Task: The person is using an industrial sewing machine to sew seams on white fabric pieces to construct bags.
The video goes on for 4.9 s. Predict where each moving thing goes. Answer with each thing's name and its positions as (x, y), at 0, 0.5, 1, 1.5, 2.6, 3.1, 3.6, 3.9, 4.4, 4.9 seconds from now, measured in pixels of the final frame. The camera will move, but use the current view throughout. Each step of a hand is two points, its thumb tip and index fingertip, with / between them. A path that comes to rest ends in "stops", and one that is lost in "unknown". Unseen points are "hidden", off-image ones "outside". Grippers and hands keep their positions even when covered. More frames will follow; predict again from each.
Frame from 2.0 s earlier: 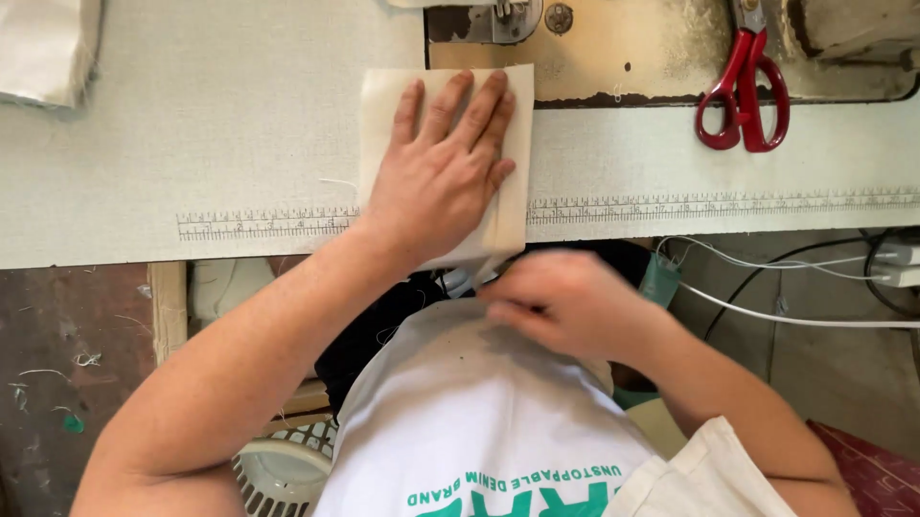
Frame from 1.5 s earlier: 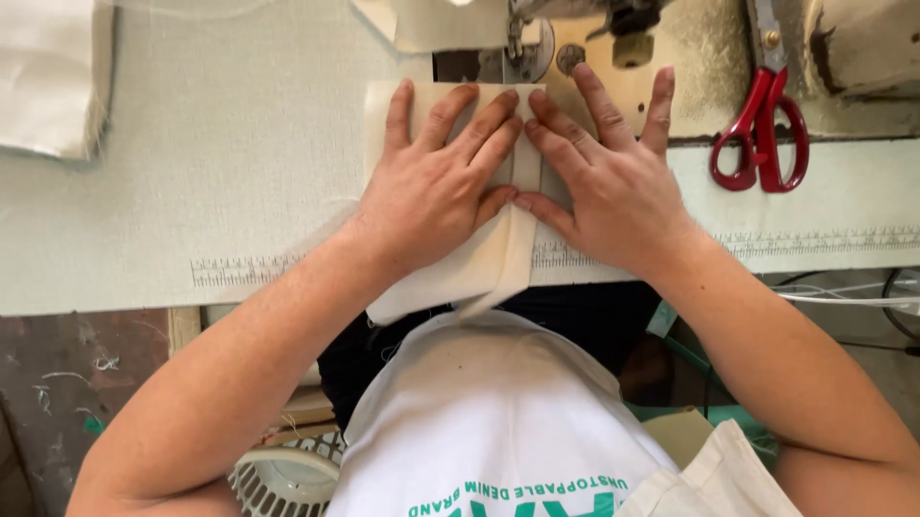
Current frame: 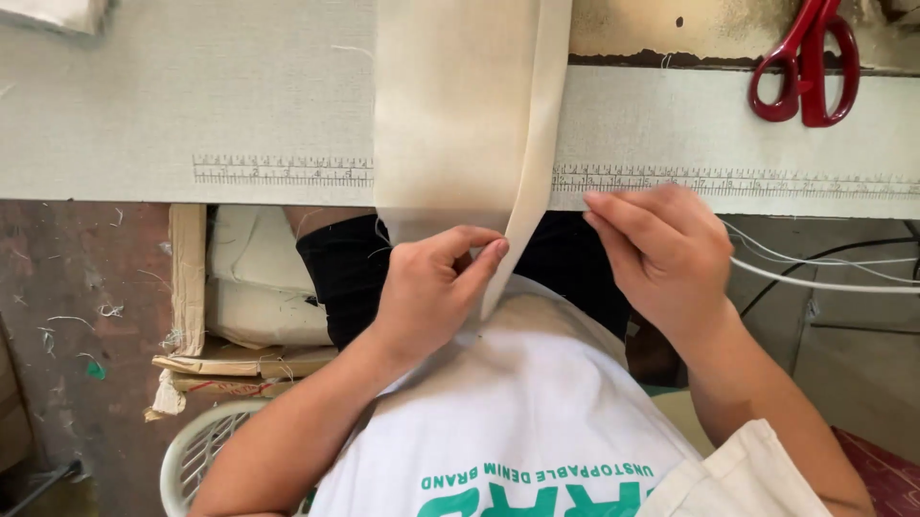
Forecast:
white fabric piece: (463, 129) (467, 139) (472, 141) (476, 152) (478, 126) (472, 117) (479, 68) (488, 27) (482, 41) (484, 35)
left hand: (501, 246)/(505, 241) (515, 231)/(525, 233) (538, 149)/(534, 58) (555, 69)/(548, 6) (544, 102)/(554, 18) (532, 248)/(497, 152) (548, 154)/(538, 104) (552, 184)/(546, 105) (549, 110)/(547, 23) (548, 158)/(556, 55)
right hand: (592, 204)/(587, 199) (571, 173)/(549, 163) (553, 199)/(531, 191) (537, 220)/(519, 204) (546, 157)/(532, 151) (550, 226)/(535, 215) (560, 245)/(533, 233) (562, 241)/(539, 227) (564, 165)/(538, 152) (566, 214)/(543, 184)

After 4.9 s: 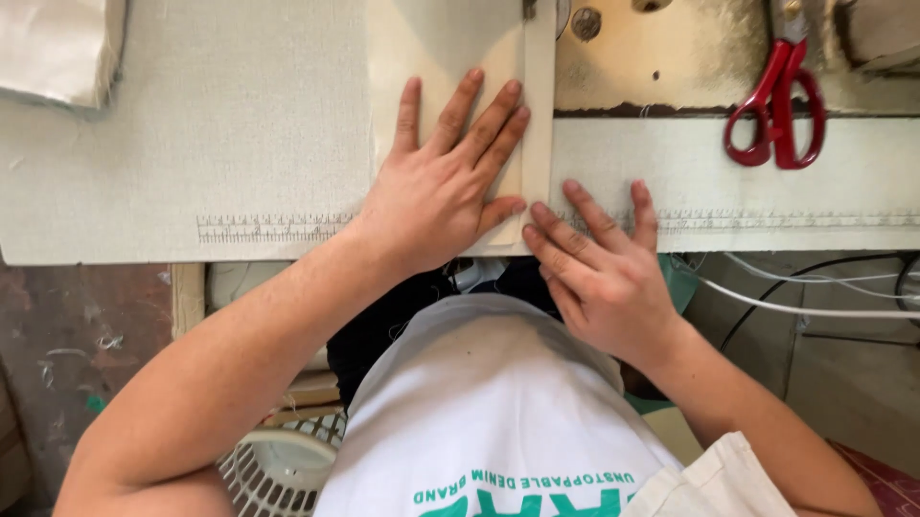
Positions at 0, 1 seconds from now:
white fabric piece: (460, 93) (468, 35)
left hand: (527, 204)/(529, 109) (518, 127)/(507, 36)
right hand: (547, 257)/(523, 230) (554, 142)/(527, 122)

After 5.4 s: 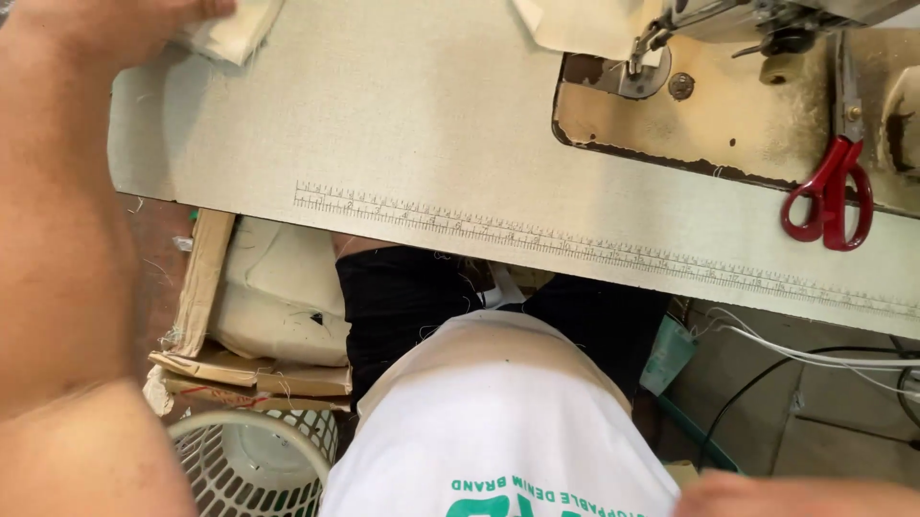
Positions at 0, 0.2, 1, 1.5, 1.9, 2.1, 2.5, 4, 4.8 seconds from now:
white fabric piece: hidden (262, 16) (531, 204) (531, 209) (527, 215) (524, 218) (526, 211) (511, 209) (560, 164)
right hand: outside (720, 471)/(653, 418) (676, 240)/(711, 177) (711, 233)/(707, 248) (710, 264)/(712, 252) (712, 294)/(711, 288) (710, 267)/(716, 253) (578, 336)/(571, 331) (629, 166)/(648, 106)

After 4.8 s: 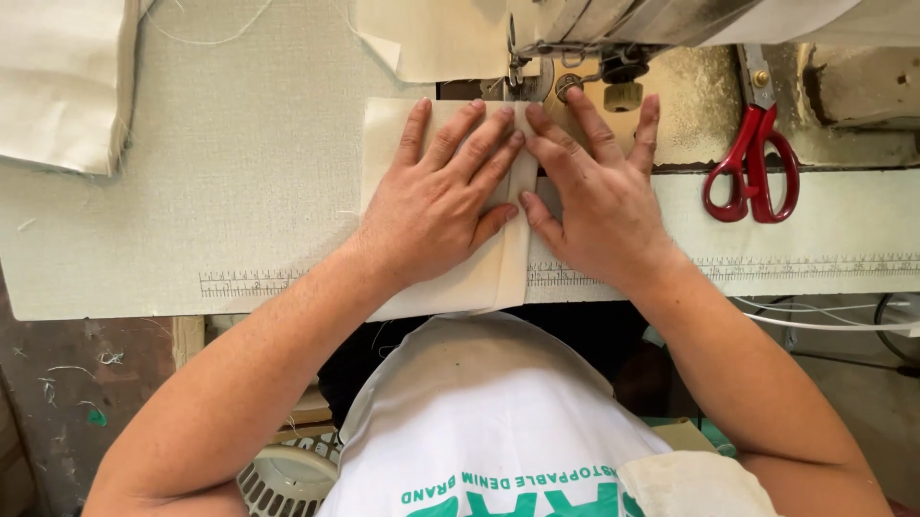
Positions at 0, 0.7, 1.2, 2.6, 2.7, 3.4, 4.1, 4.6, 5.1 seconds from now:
white fabric piece: (448, 208) (455, 215) (464, 227) (450, 251) (450, 239) (453, 250) (450, 202) (448, 184) (448, 186)
left hand: (520, 209)/(520, 133) (515, 191)/(516, 108) (525, 291)/(508, 249) (517, 277)/(514, 223) (515, 281)/(512, 227) (511, 200)/(511, 148) (520, 285)/(510, 217) (515, 224)/(507, 153) (492, 283)/(488, 209)
right hand: (521, 193)/(522, 133) (808, 155)/(806, 144) (662, 347)/(650, 323) (529, 334)/(513, 322) (530, 333)/(511, 321) (523, 258)/(512, 245) (521, 344)/(504, 332) (524, 288)/(501, 271) (536, 314)/(505, 296)

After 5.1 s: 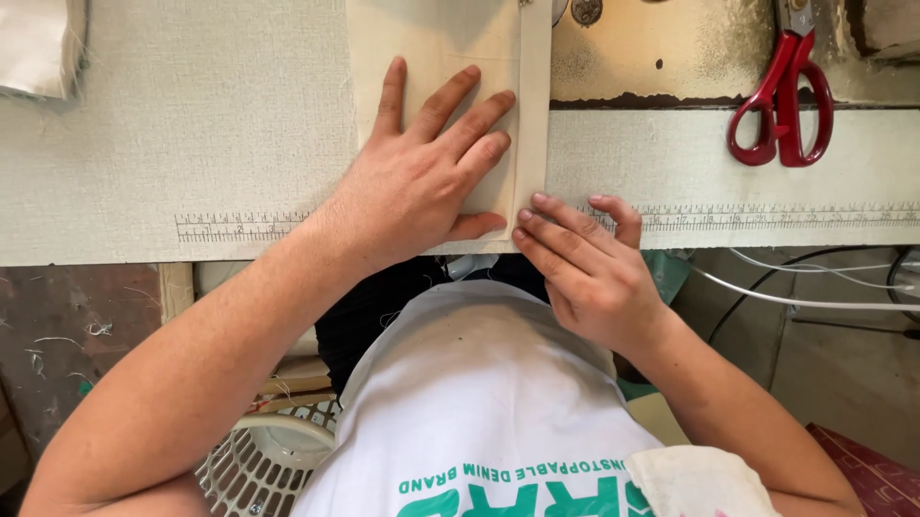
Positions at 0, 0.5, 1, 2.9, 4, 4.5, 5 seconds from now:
white fabric piece: (453, 93) (457, 48) (478, 10) outside stops
white fabric piece: (37, 46) (37, 46) (37, 46) (38, 77) (455, 206) (458, 207) (433, 216)
left hand: (497, 224)/(494, 141) (509, 190)/(500, 88) (508, 98)/outside outside/(9, 33) (276, 116)/(287, 125) (280, 159)/(292, 139) (246, 159)/(244, 147)
right hand: (547, 252)/(513, 234) (558, 199)/(518, 181) (564, 116)/(523, 98) (569, 221)/(561, 205) (642, 177)/(635, 171) (654, 174)/(632, 163) (660, 212)/(657, 210)

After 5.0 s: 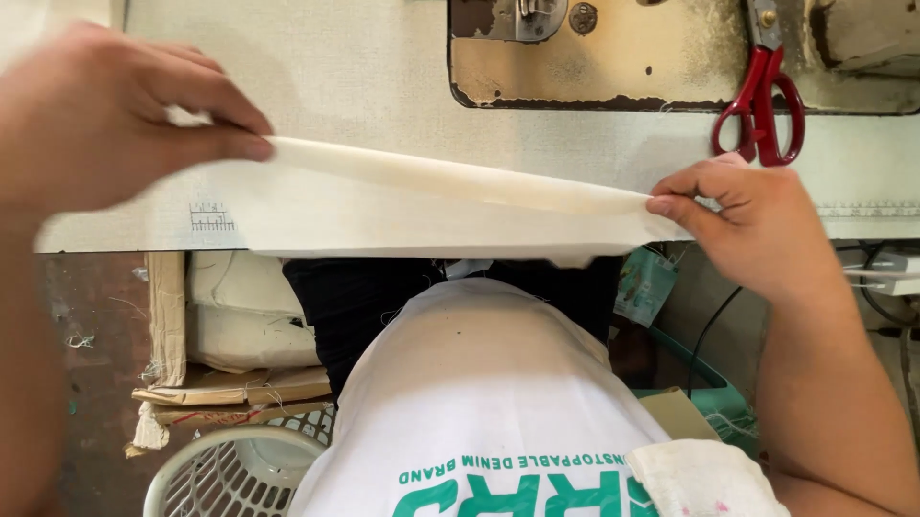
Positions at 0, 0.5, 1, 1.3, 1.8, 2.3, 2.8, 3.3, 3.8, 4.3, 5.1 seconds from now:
white fabric piece: (446, 204) (431, 183) (425, 174) (424, 172) (424, 193) (413, 191) (462, 161) (458, 130) (462, 137) (452, 136) (460, 167)
left hand: (273, 145)/(270, 134) (284, 61)/(285, 62) (290, 56)/(295, 47) (293, 51)/(303, 37) (283, 62)/(298, 86) (366, 68)/(286, 62) (537, 173)/(537, 82) (533, 131)/(532, 41) (533, 117)/(529, 22) (530, 109)/(529, 9) (509, 279)/(516, 282)
right hand: (656, 202)/(652, 201) (630, 162)/(634, 169) (629, 159)/(635, 167) (622, 170)/(629, 161) (635, 184)/(620, 194) (576, 275)/(560, 267) (533, 260)/(528, 246) (529, 123)/(531, 47) (530, 117)/(534, 29) (900, 101)/outside (548, 239)/(524, 237)

